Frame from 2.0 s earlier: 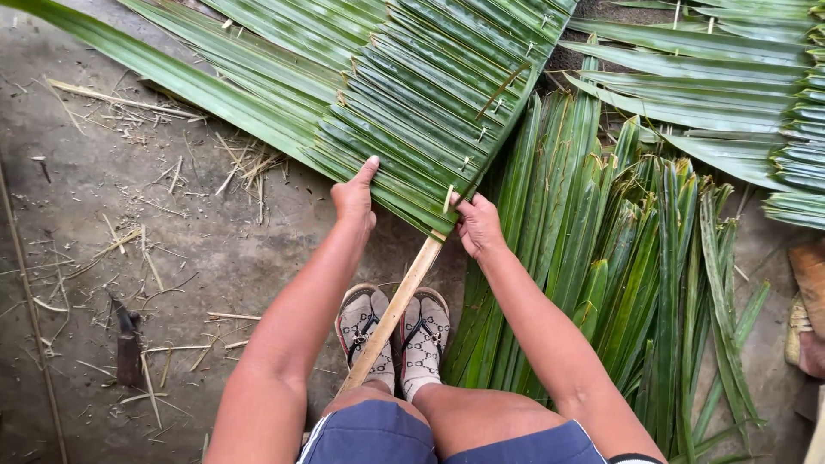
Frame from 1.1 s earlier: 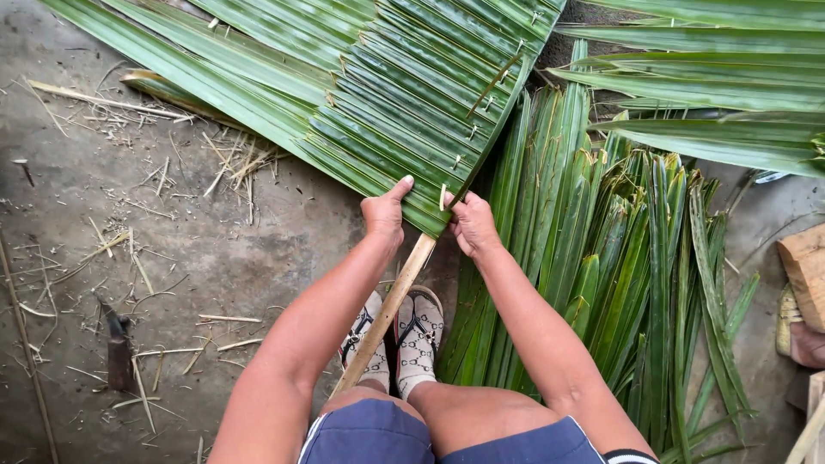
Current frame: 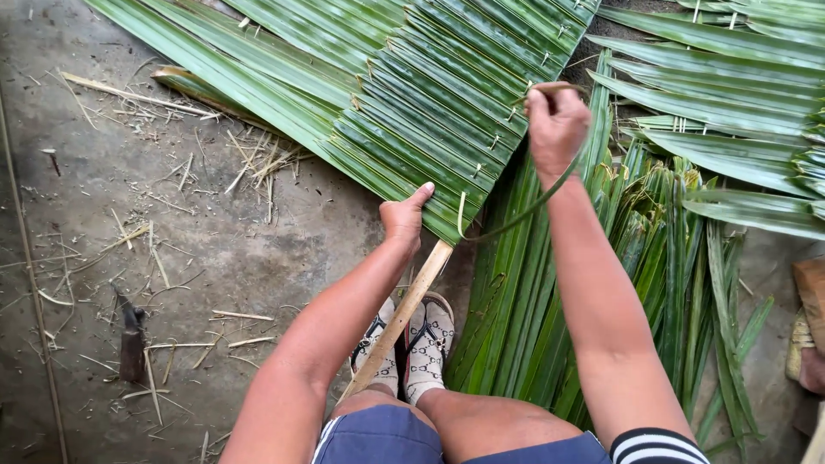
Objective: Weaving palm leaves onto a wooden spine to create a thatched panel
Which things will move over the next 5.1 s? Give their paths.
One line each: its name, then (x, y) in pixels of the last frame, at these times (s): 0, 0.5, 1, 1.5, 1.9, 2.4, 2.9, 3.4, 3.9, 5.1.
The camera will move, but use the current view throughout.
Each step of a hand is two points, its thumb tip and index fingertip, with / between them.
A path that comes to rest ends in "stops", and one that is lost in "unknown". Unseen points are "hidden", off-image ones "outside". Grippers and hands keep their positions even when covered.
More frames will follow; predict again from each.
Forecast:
thatched palm panel on wooden spine: (436, 108) (432, 111) (430, 113) (430, 112) (431, 110) (430, 95) (427, 84) (425, 86) (424, 85) (436, 98)
thin stitching strip: (565, 178) (534, 251) (507, 265) (503, 269) (490, 247) (444, 197) (393, 210) (405, 216) (407, 214) (542, 257)
left hand: (427, 189)/(421, 195) (432, 189)/(415, 197) (431, 190)/(414, 196) (430, 188)/(414, 196) (431, 188)/(415, 196) (424, 173)/(410, 183) (429, 158)/(416, 172) (423, 162)/(410, 171) (423, 160)/(409, 164) (431, 181)/(414, 186)
right hand: (531, 93)/(531, 88) (476, 207)/(476, 204) (472, 205)/(469, 205) (465, 207)/(465, 205) (466, 206)/(469, 206) (478, 214)/(480, 205) (457, 224)/(457, 209) (476, 218)/(471, 215) (441, 219)/(446, 212) (571, 270)/(586, 274)

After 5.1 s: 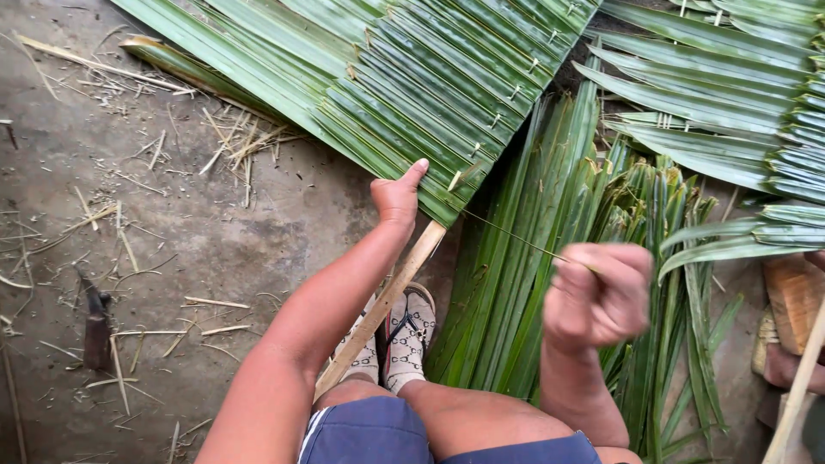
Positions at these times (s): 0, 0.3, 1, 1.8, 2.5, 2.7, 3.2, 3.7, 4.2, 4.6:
thatched palm panel on wooden spine: (432, 85) (427, 88) (420, 90) (417, 98) (420, 93) (423, 97) (437, 69) stops
thin stitching strip: (535, 246) (522, 185) (396, 278) (370, 253) (409, 258) (449, 92) stops
long green palm leaf: hidden hidden hidden hidden hidden hidden hidden (564, 282) (569, 272) (594, 343)
left hand: (425, 169)/(407, 174) (425, 173)/(404, 187) (443, 186)/(426, 201) (442, 193)/(427, 208) (441, 197)/(446, 224) (434, 262)/(431, 264) (445, 242)/(435, 237) (438, 246)/(437, 228) (459, 253)/(466, 238) (507, 295)/(493, 247)
right hand: (566, 257)/(580, 261) (474, 231)/(491, 196) (395, 298)/(403, 289) (401, 282)/(402, 301) (413, 298)/(416, 248) (474, 264)/(489, 231) (495, 300)/(499, 287) (488, 276)/(509, 264) (565, 295)/(588, 269) (606, 375)/(616, 328)

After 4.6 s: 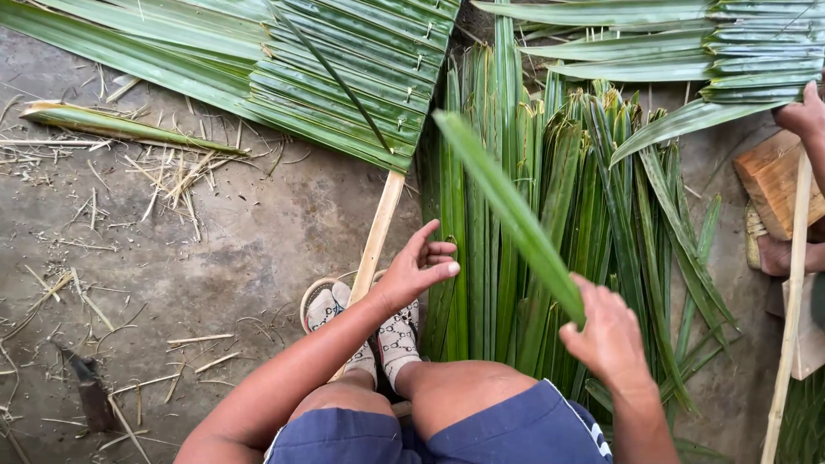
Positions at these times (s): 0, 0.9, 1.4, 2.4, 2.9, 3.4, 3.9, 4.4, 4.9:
long green palm leaf: (567, 294) (457, 339) (437, 328) (429, 333) (428, 332) (448, 328) (454, 217) (464, 220) (459, 221)
long green palm leaf: hidden (523, 238) (555, 231) (441, 323) (438, 322) (453, 314) (450, 202) stops
left hand: (452, 269)/(435, 223) (412, 262)/(407, 243) (372, 228)/(365, 220) (356, 230)/(354, 221) (357, 231)/(352, 224) (338, 206)/(327, 207) (287, 158)/(277, 167) (296, 155)/(285, 166) (295, 154)/(284, 166)
right hand: (576, 325)/(578, 275) (502, 177)/(516, 166) (553, 223)/(565, 216) (444, 332)/(451, 327) (440, 332)/(446, 326) (435, 305)/(445, 288) (420, 196)/(410, 181) (424, 199)/(418, 183) (424, 200)/(418, 183)

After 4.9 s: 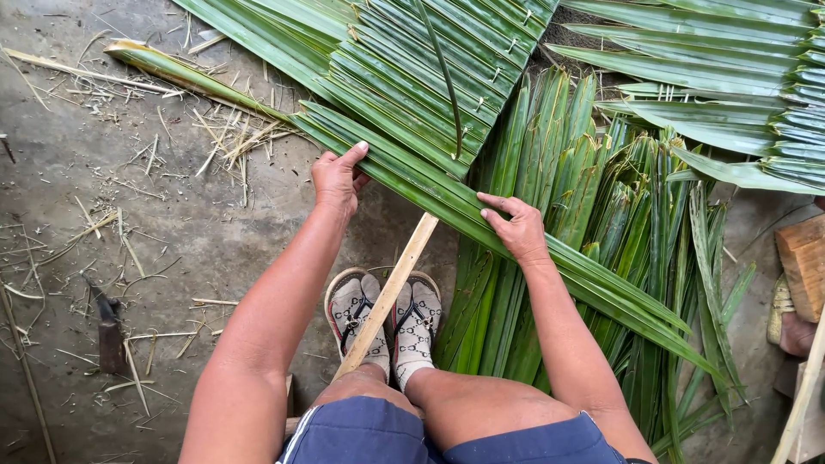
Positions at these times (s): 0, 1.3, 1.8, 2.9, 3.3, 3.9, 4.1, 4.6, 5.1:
long green palm leaf: (508, 240) (504, 245) (511, 245) (298, 128) (284, 125) (272, 177) (269, 200) (266, 206) (275, 162)
long green palm leaf: (513, 226) (509, 232) (516, 234) (304, 108) (291, 111) (275, 162) (272, 184) (269, 190) (279, 146)
left hand: (363, 144)/(348, 153) (436, 190)/(423, 196) (440, 188)/(425, 194) (360, 123)/(323, 119) (330, 117)/(318, 130) (315, 155)/(303, 162) (313, 175)/(303, 182) (309, 179)/(303, 189) (315, 138)/(304, 148)
right hand: (483, 214)/(481, 196) (476, 216)/(478, 203) (448, 183)/(448, 193) (446, 180)/(449, 180) (444, 180)/(449, 179) (450, 201)/(444, 204) (453, 205)/(443, 203) stops

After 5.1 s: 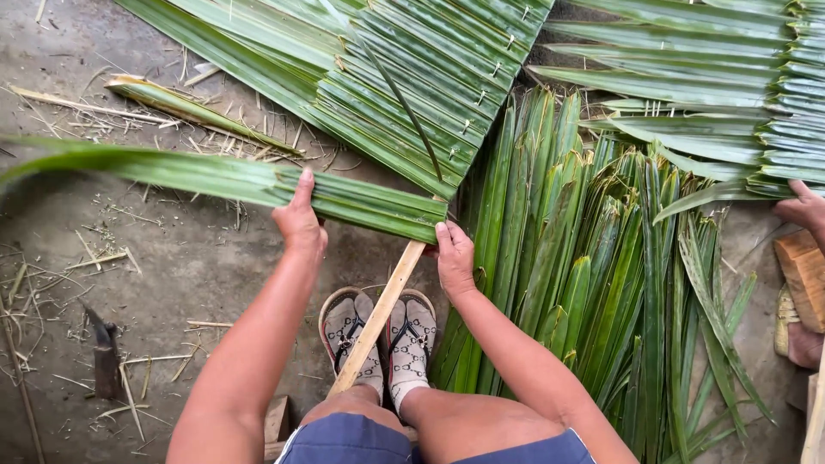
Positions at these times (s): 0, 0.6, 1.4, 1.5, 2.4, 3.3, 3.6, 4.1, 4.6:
long green palm leaf: (268, 191) (265, 217) (267, 217) (268, 214) (278, 182) (284, 171) (283, 165) (295, 143) (293, 124)
long green palm leaf: (272, 175) (267, 201) (270, 201) (270, 199) (281, 167) (288, 156) (286, 150) (302, 127) (300, 109)
left hand: (307, 167)/(298, 176) (303, 191)/(297, 201) (303, 192)/(299, 203) (303, 190)/(299, 201) (313, 161)/(310, 172) (318, 143)/(316, 165) (325, 136)/(325, 161) (412, 157)/(398, 170) (404, 143)/(387, 160)
right hand: (438, 225)/(433, 219) (429, 195)/(453, 206) (465, 213)/(476, 223) (454, 223)/(454, 226) (449, 210)/(442, 210) (426, 221)/(418, 222) (476, 186)/(464, 181) (453, 170)/(458, 166) (457, 165)/(460, 167)

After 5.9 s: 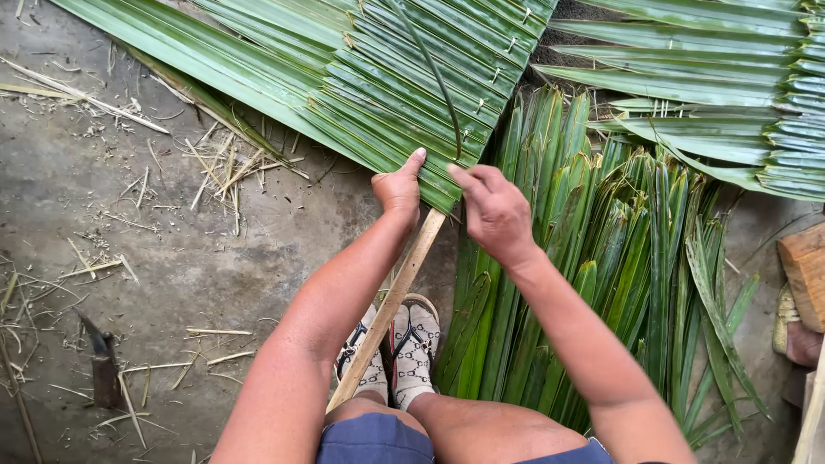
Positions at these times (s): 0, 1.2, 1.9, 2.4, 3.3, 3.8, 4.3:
thatched palm panel on wooden spine: (418, 71) (424, 61) (420, 58) (419, 63) (423, 50) (420, 41) (414, 40)
thin stitching strip: (438, 77) (511, 202) (504, 179) (474, 178) (458, 154) (400, 109) (408, 142)
left hand: (426, 150)/(408, 160) (428, 155)/(408, 163) (426, 152)/(407, 157) (423, 151)/(406, 157) (424, 138)/(407, 147) (418, 126)/(402, 136) (418, 127)/(409, 135)
right hand: (468, 188)/(450, 171) (483, 155)/(475, 153) (462, 157)/(462, 157) (456, 164)/(459, 164) (483, 158)/(485, 152) (454, 176)/(456, 158) (470, 193)/(465, 181)

